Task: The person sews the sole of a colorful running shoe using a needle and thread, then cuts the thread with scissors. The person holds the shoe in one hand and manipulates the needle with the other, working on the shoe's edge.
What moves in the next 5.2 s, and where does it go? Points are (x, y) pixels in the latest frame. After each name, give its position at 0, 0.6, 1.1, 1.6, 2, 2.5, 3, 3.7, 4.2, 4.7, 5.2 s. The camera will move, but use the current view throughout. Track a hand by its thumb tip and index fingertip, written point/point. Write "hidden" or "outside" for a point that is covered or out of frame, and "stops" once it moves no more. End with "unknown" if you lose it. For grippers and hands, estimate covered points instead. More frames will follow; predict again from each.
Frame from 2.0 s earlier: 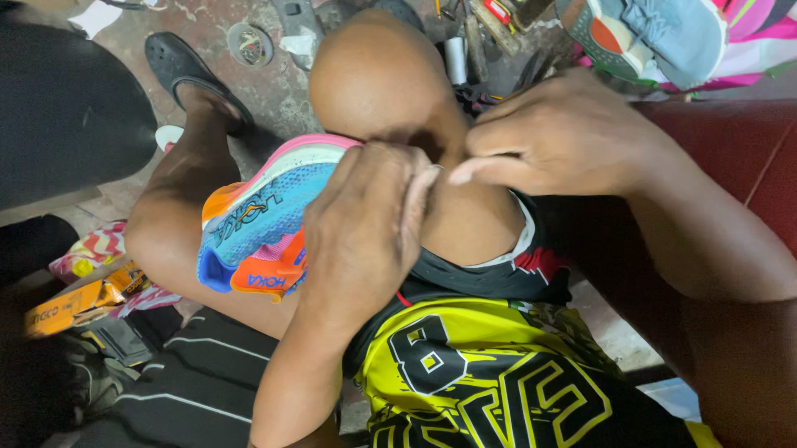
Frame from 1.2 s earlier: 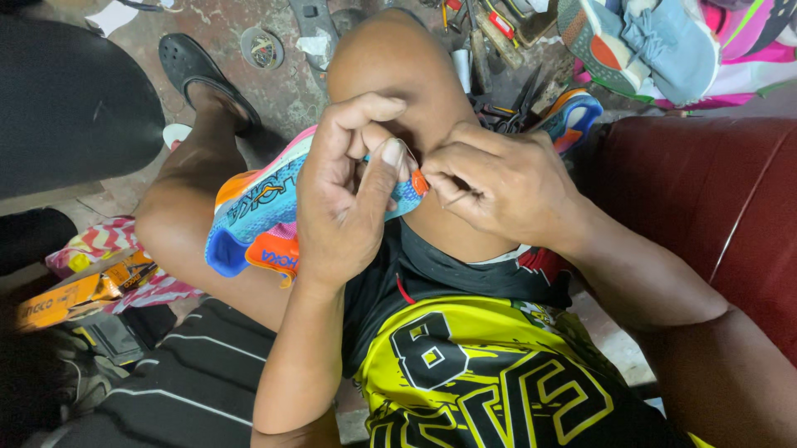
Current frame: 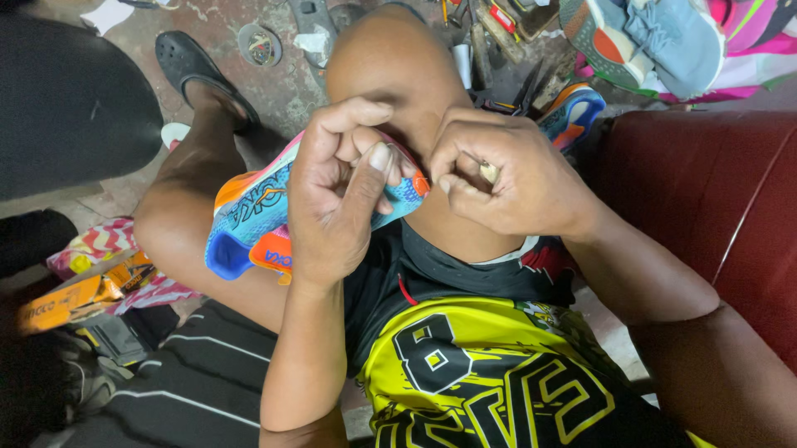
blue, pink and orange running shoe: (279, 207) (276, 207) (272, 212) (272, 214) (302, 214) (299, 207) (297, 197) (296, 201) (315, 208) (306, 206) (296, 212)
wooden-handled sewing awl: (488, 174) (467, 191) (509, 167) (522, 220) (571, 178) (511, 145) (541, 145) (495, 199) (470, 186) (472, 170) (465, 177)
white sewing thread: (411, 164) (417, 172) (422, 179) (462, 182) (490, 157) (454, 184) (452, 152) (455, 176) (458, 169) (453, 174) (440, 178)
left hand: (385, 150)/(379, 120) (378, 145)/(372, 115) (384, 148)/(380, 116) (385, 148)/(388, 116) (452, 202)/(471, 119) (462, 214)/(447, 72) (459, 205)/(433, 55) (411, 209)/(411, 135) (278, 276)/(265, 254) (296, 269)/(266, 291) (271, 284)/(241, 274)
right hand: (448, 183)/(447, 179) (432, 177)/(438, 169) (457, 163)/(453, 149) (536, 168)/(500, 188) (579, 103)/(566, 119) (469, 144)/(474, 141) (540, 136)/(524, 127) (469, 239)/(451, 155) (418, 218)/(421, 149) (422, 203)/(434, 144) (415, 204)/(421, 145)

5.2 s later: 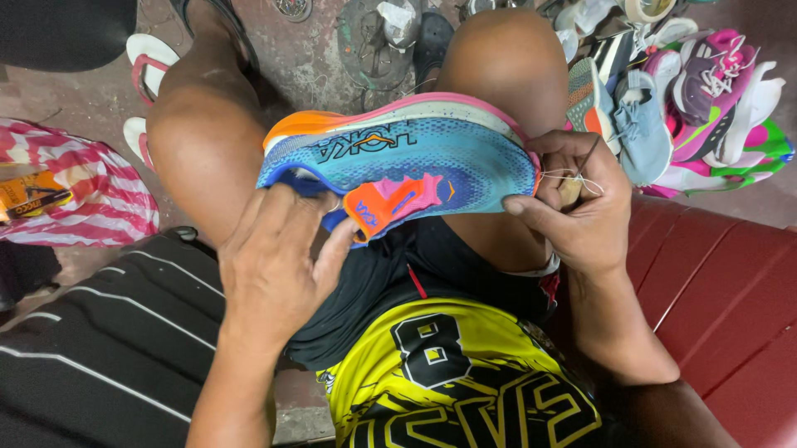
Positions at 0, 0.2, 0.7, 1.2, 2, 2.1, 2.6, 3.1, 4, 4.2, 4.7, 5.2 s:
blue, pink and orange running shoe: (401, 164) (401, 165) (402, 157) (405, 161) (389, 173) (395, 174) (401, 177) (398, 181) (391, 181) (392, 183) (385, 197) (393, 186)
wooden-handled sewing awl: (569, 189) (567, 188) (561, 173) (562, 188) (586, 224) (591, 211) (544, 205) (570, 210) (615, 193) (586, 198) (583, 190) (586, 176)
white sewing thread: (575, 179) (301, 231) (234, 200) (239, 201) (522, 218) (508, 213) (239, 192) (503, 238) (520, 211) (509, 218) (504, 224) (523, 198)
left hand: (351, 227)/(328, 205) (251, 259)/(197, 270) (108, 251)/(69, 255) (349, 211)/(331, 213) (346, 214)/(356, 179) (358, 211)/(373, 173) (394, 197)/(392, 151) (356, 186)/(367, 147) (385, 217)/(395, 178) (390, 214)/(392, 168) (382, 223)/(366, 165) (382, 205)/(372, 148)
right hand: (506, 199)/(535, 149) (507, 199)/(540, 152) (505, 193)/(536, 151) (506, 210)/(535, 153) (546, 264)/(547, 162) (536, 260)/(536, 169) (485, 239)/(511, 179) (522, 221)/(521, 199) (585, 192)/(574, 212) (553, 204)/(550, 217) (535, 195)/(551, 220) (560, 174)/(563, 198)

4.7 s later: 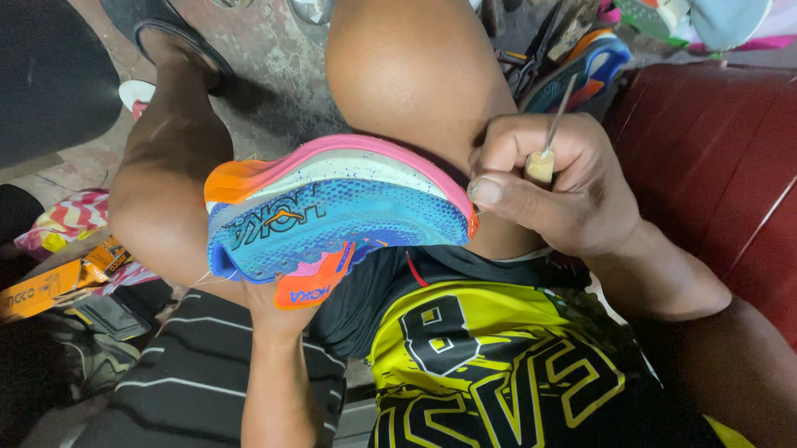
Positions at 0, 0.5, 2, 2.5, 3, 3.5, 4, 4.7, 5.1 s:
blue, pink and orange running shoe: (339, 214) (341, 201) (301, 242) (302, 242) (304, 245) (276, 216) (261, 218) (268, 215) (268, 215)
wooden-handled sewing awl: (542, 162) (536, 148) (526, 205) (489, 224) (472, 249) (391, 252) (369, 250) stops
white sewing thread: (473, 209) (481, 179) hidden hidden (372, 305) hidden hidden hidden hidden
left hand: (348, 239)/(303, 191) (333, 229)/(304, 167) (282, 262)/(282, 193) (281, 258)/(295, 202) (285, 260)/(300, 203) (296, 210)/(299, 189) (290, 216)/(294, 196) (292, 211)/(296, 190) (291, 211)/(296, 190)
right hand: (479, 189)/(511, 209) (499, 159)/(517, 181) (508, 196)/(494, 162) (488, 221)/(464, 187) (465, 241)/(438, 213) (360, 263)/(373, 253) (342, 266)/(352, 251) stops

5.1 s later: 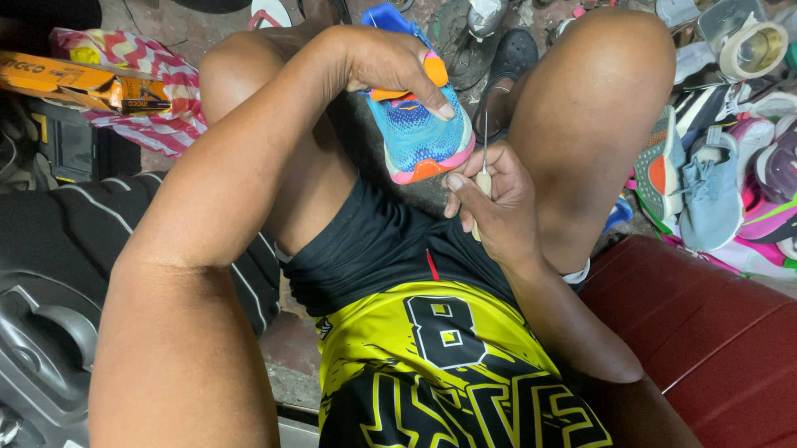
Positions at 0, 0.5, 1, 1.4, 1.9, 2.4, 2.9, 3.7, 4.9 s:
blue, pink and orange running shoe: (416, 112) (433, 110) (450, 103) (444, 99) (446, 86) (456, 97) (475, 117) (469, 118) (474, 105)
wooden-handled sewing awl: (483, 182) (514, 211) (527, 224) (531, 223) (549, 222) (606, 227) (597, 204) hidden (646, 203)
white sewing thread: hidden hidden hidden hidden hidden (371, 120) hidden hidden (421, 136)
left hand: (445, 117)/(443, 115) (451, 103)/(456, 102) (464, 89)/(472, 63) (462, 93)/(469, 78) (467, 93)/(464, 74) (490, 163)/(487, 138) (484, 193)/(509, 132) (514, 170)/(525, 143) (391, 134)/(402, 127)
right hand: (451, 178)/(466, 173) (516, 194)/(496, 172) (509, 219)/(500, 180) (514, 211)/(504, 171) (527, 207)/(518, 167) (603, 216)/(590, 184) (609, 226)/(600, 193) (588, 204)/(594, 180) (493, 142)/(490, 147)

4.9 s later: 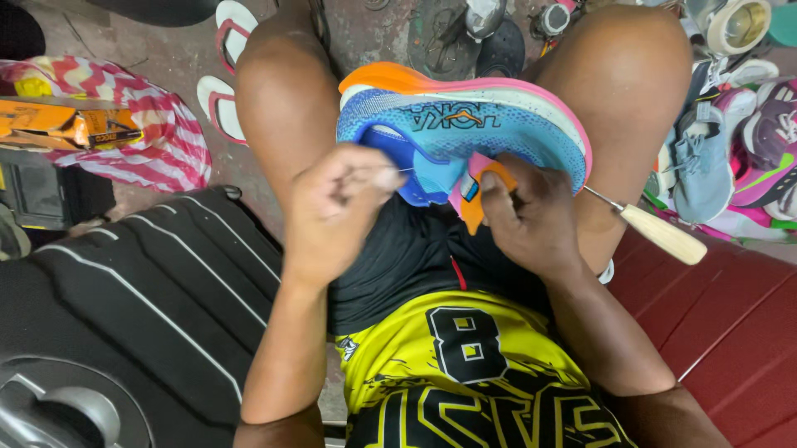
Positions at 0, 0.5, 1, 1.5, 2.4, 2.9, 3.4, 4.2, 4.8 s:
blue, pink and orange running shoe: (461, 134) (491, 141) (476, 154) (470, 159) (438, 166) (429, 171) (424, 174) (426, 175) (433, 167)
wooden-handled sewing awl: (650, 228) (682, 222) (687, 204) (682, 217) (638, 217) (608, 210) (576, 197) (561, 204) (574, 199)
white sewing thread: (408, 171) (447, 172) (439, 223) hidden hidden hidden hidden hidden hidden
left hand: (379, 180)/(389, 167) (391, 183)/(390, 170) (417, 246)/(416, 238) (445, 213)/(440, 205) (433, 212)/(447, 188) (433, 199)/(449, 183) (419, 203)/(442, 188) (431, 202)/(452, 173) (437, 205)/(454, 167)
right hand: (485, 173)/(481, 175) (518, 177)/(517, 188) (490, 198)/(499, 204) (476, 211)/(492, 218) (627, 239)/(632, 196) (611, 223)/(596, 202) (594, 220)/(599, 201) (580, 222)/(580, 207) (581, 215)/(605, 207)

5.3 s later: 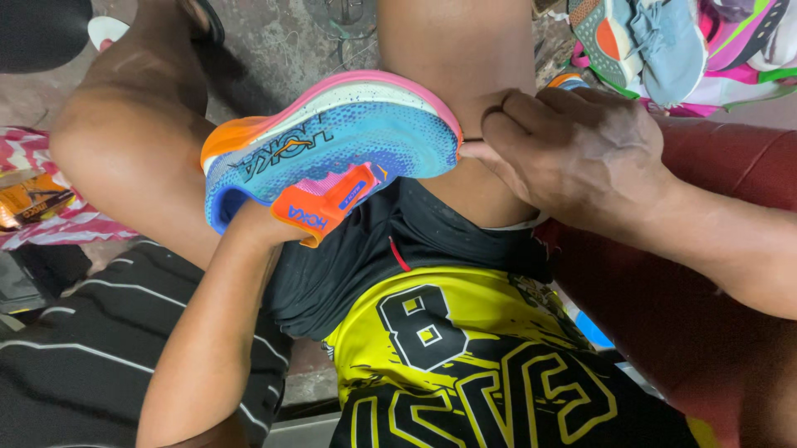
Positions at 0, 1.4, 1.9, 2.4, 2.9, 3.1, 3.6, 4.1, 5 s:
blue, pink and orange running shoe: (331, 152) (340, 155) (339, 156) (342, 141) (347, 141) (348, 139) (354, 153) (382, 159) (351, 168)
wooden-handled sewing awl: (474, 141) (554, 142) (550, 166) (552, 174) (588, 156) (580, 160) (639, 209) (587, 178) (720, 179)
white sewing thread: hidden (495, 151) (473, 142) (495, 142) (508, 143) (506, 144) (558, 160) (552, 180) (557, 189)
left hand: (347, 197)/(348, 154) (494, 167)/(493, 141) (455, 141)/(460, 113) (460, 138)/(464, 120) (460, 139)/(468, 134) (478, 149)/(479, 132) (496, 165)/(528, 110) (542, 197)/(605, 76) (530, 208)/(563, 130)
right hand: (470, 152)/(511, 136) (520, 156)/(588, 141) (496, 152)/(488, 125) (503, 142)/(507, 134) (524, 156)/(524, 138) (521, 155)/(523, 157) (660, 139)/(652, 180) (517, 185)/(522, 170) (635, 175)/(635, 182)

